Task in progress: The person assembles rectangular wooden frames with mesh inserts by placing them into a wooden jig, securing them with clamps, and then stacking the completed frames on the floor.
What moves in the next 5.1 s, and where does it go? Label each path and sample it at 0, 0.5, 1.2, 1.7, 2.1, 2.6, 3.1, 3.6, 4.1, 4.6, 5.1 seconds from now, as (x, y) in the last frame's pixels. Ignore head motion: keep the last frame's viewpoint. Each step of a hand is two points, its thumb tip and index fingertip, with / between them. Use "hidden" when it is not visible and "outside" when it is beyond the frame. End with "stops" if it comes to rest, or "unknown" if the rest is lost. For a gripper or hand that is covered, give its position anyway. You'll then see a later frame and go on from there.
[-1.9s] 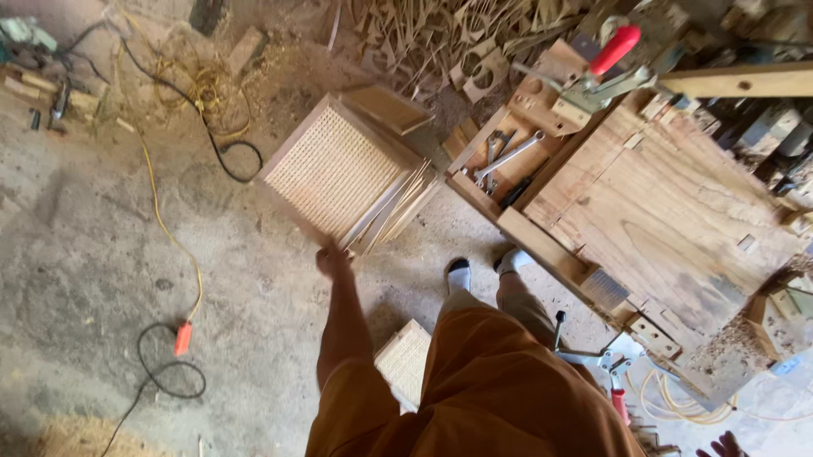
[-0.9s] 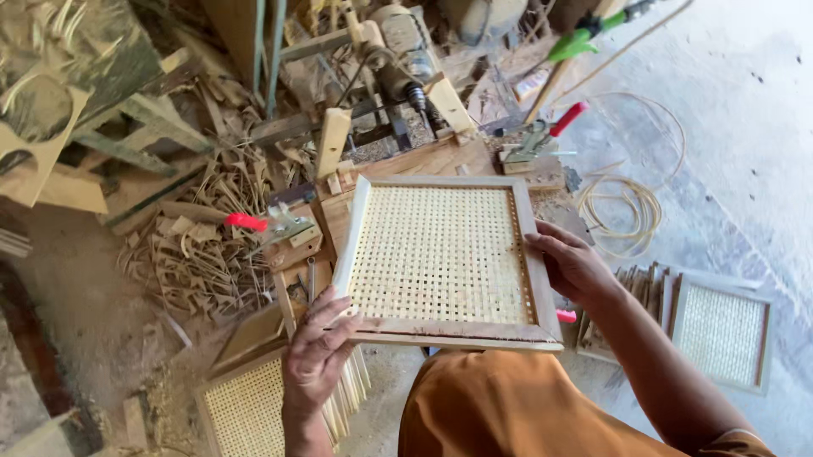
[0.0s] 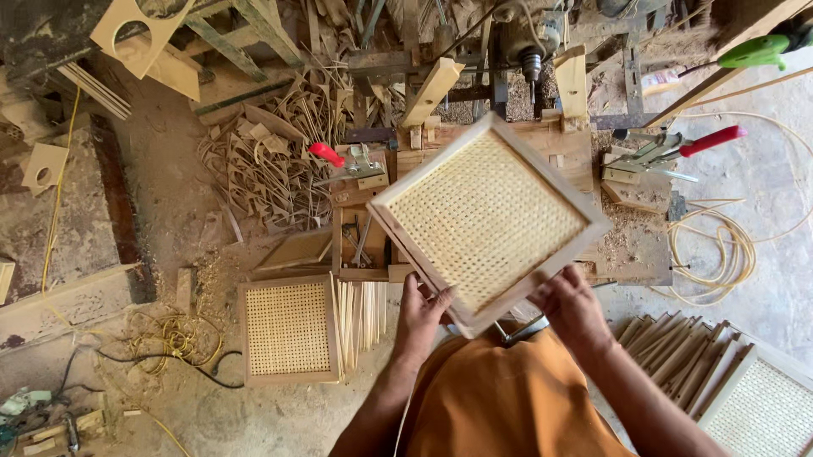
wooden frame with woven cane mesh: (486, 222) (499, 196) (488, 192) (494, 194) (492, 191) (485, 173) (492, 184) (483, 191) stops
red-handled hold-down toggle clamp: (348, 164) (348, 164) (348, 164) (348, 164) (348, 164) (348, 164) (348, 164) (336, 147) (360, 172) (368, 171) (368, 169)
red-handled hold-down toggle clamp: (667, 152) (667, 152) (667, 152) (667, 152) (667, 152) (667, 152) (667, 152) (657, 146) (613, 165) stops
red-handled push toggle clamp: (523, 328) (523, 328) (523, 328) (523, 328) (558, 263) (558, 281) (561, 299) (558, 310) stops
sliding wooden jig table: (508, 190) (508, 190) (508, 190) (508, 190) (508, 190) (508, 190) (508, 190) (508, 190) (485, 191) (492, 192) (492, 192)
left hand: (444, 282)/(422, 262) (435, 213)/(423, 205) (433, 211)/(422, 178) (437, 211)/(424, 177) (434, 206)/(423, 177) (431, 194)/(419, 164) (434, 198)/(425, 172) (398, 109)/(388, 93) (332, 168)/(323, 175) (343, 160)/(332, 174) (345, 155)/(336, 172)
right hand: (553, 275)/(551, 264) (576, 233)/(576, 215) (548, 211)/(563, 197) (546, 215)/(563, 195) (554, 296)/(584, 230) (588, 311)/(591, 260) (590, 311)/(588, 273) (618, 175)/(654, 105) (641, 178)/(647, 169) (635, 174)/(651, 176) (635, 169)/(650, 170)

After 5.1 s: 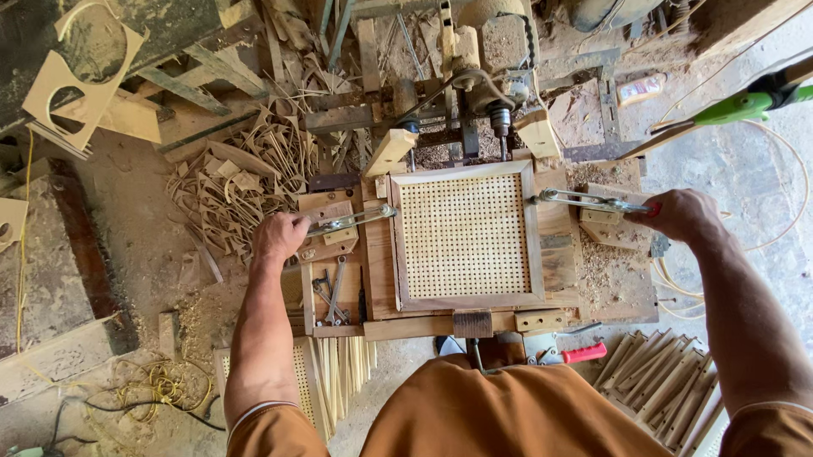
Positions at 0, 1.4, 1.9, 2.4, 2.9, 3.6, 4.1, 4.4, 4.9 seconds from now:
wooden frame with woven cane mesh: (464, 236) (464, 236) (464, 236) (464, 236) (464, 236) (458, 239) (526, 325) (528, 429) (425, 326)
red-handled hold-down toggle clamp: (335, 225) (332, 225) (331, 226) (327, 234) (296, 253) stops
red-handled hold-down toggle clamp: (607, 204) (609, 205) (603, 205) (617, 216) (643, 224) stops
red-handled push toggle clamp: (551, 354) (551, 354) (551, 354) (551, 354) (551, 354) (535, 363) (544, 371) stops
sliding wooden jig table: (471, 250) (473, 248) (470, 250) (469, 257) (465, 266) stops
left hand: (306, 220)/(299, 238) (306, 221)/(303, 229) (304, 221)/(301, 228) (282, 223)/(273, 256) (354, 283)/(341, 295) (402, 287)/(387, 285) (440, 405)/(430, 388) outside (351, 401)/(348, 387)
right hand: (627, 220)/(645, 217) (629, 220)/(647, 216) (624, 222)/(645, 223) (653, 239)/(677, 238) (592, 337)/(617, 328) (546, 391)/(564, 391) outside outside (527, 382)/(526, 379)

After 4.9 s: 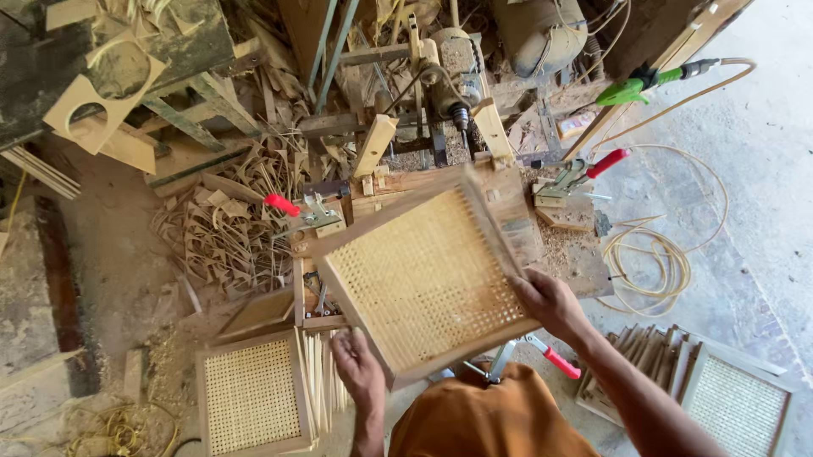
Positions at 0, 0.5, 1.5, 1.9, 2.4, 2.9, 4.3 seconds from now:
wooden frame with woven cane mesh: (426, 279) (393, 313) (448, 238) (449, 222) (453, 225) stops
red-handled hold-down toggle clamp: (305, 213) (305, 213) (305, 213) (305, 213) (305, 213) (305, 213) (331, 200)
red-handled push toggle clamp: (533, 345) (533, 345) (533, 345) (533, 345) (533, 345) (542, 334) (543, 332)
left hand: (362, 328)/(358, 323) (339, 361)/(327, 352) (393, 244)/(377, 238) (403, 225)/(384, 216) (412, 253)/(402, 222) (410, 247)/(400, 221) (314, 173)/(313, 169)
right hand: (514, 282)/(515, 289) (648, 158)/(639, 136) (574, 236)/(564, 211) (508, 281)/(521, 228) (513, 281)/(527, 232) (549, 370)/(561, 296) (583, 192)/(622, 117)

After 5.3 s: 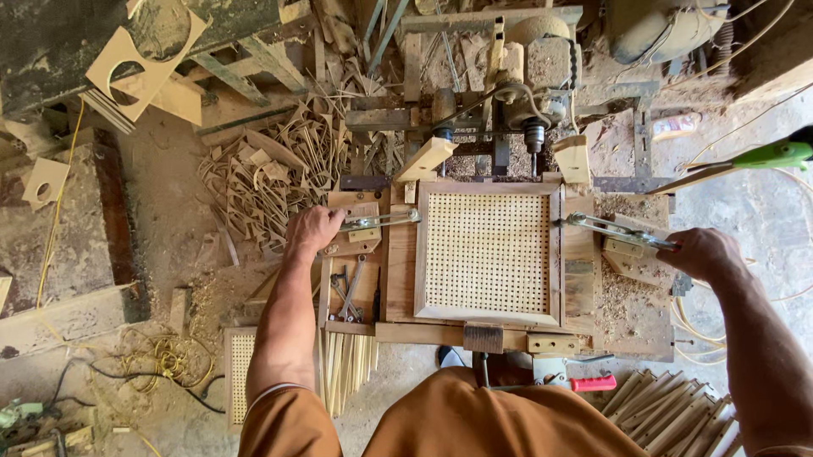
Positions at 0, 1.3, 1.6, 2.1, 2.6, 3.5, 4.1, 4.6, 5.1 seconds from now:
red-handled hold-down toggle clamp: (631, 235) (633, 236) (634, 238) (632, 239) (633, 240) (632, 240) (630, 241) (623, 245) (660, 247)
left hand: (340, 213)/(326, 232) (340, 213)/(327, 234) (341, 213)/(326, 233) (342, 213)/(327, 233) (341, 212)/(328, 233) (339, 209)/(326, 231) (340, 207)/(323, 229) (338, 211)/(325, 232) (318, 201)/(302, 236)
right hand: (656, 258)/(666, 247) (657, 256)/(670, 245) (659, 259)/(670, 248) (658, 259)/(669, 250) (659, 260)/(670, 251) (659, 261)/(669, 251) (657, 263)/(666, 252) (649, 262)/(660, 254) (701, 273)/(723, 266)

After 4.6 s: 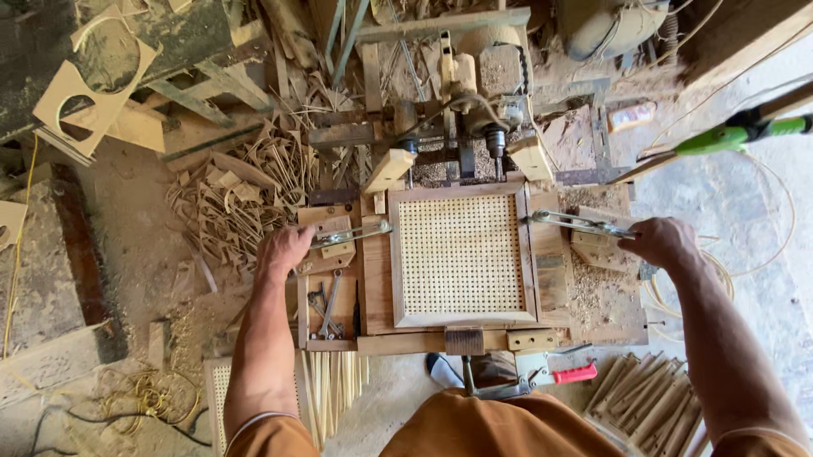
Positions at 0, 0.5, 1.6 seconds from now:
red-handled hold-down toggle clamp: (333, 239) (320, 235) (295, 258)
red-handled hold-down toggle clamp: (593, 227) (626, 225) (624, 233)
red-handled push toggle clamp: (541, 376) (541, 376) (534, 401)
left hand: (310, 228)/(298, 250) (282, 222)/(270, 258) (395, 311)/(383, 309)
right hand: (619, 240)/(628, 232) (666, 245)/(685, 237) (539, 417)/(557, 404)

